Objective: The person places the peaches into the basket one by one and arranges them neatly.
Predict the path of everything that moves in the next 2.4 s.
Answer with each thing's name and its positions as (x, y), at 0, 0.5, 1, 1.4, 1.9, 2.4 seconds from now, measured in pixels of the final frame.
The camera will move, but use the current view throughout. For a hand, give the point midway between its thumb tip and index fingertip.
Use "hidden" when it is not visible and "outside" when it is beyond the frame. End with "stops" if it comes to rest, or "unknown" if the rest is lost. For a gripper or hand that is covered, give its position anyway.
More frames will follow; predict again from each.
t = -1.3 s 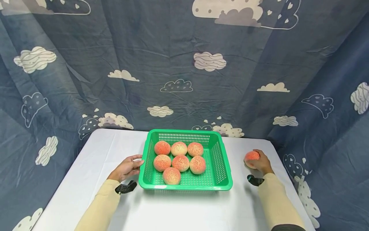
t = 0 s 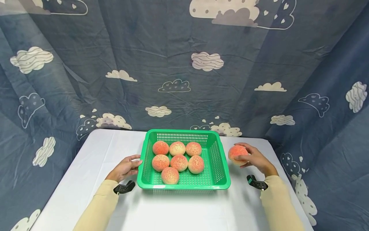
pink-orange peach: (238, 155) (226, 156) (211, 162) (200, 168) (190, 175) (192, 176)
right hand: (239, 150) (228, 152) (214, 158) (202, 164) (193, 172) (195, 174)

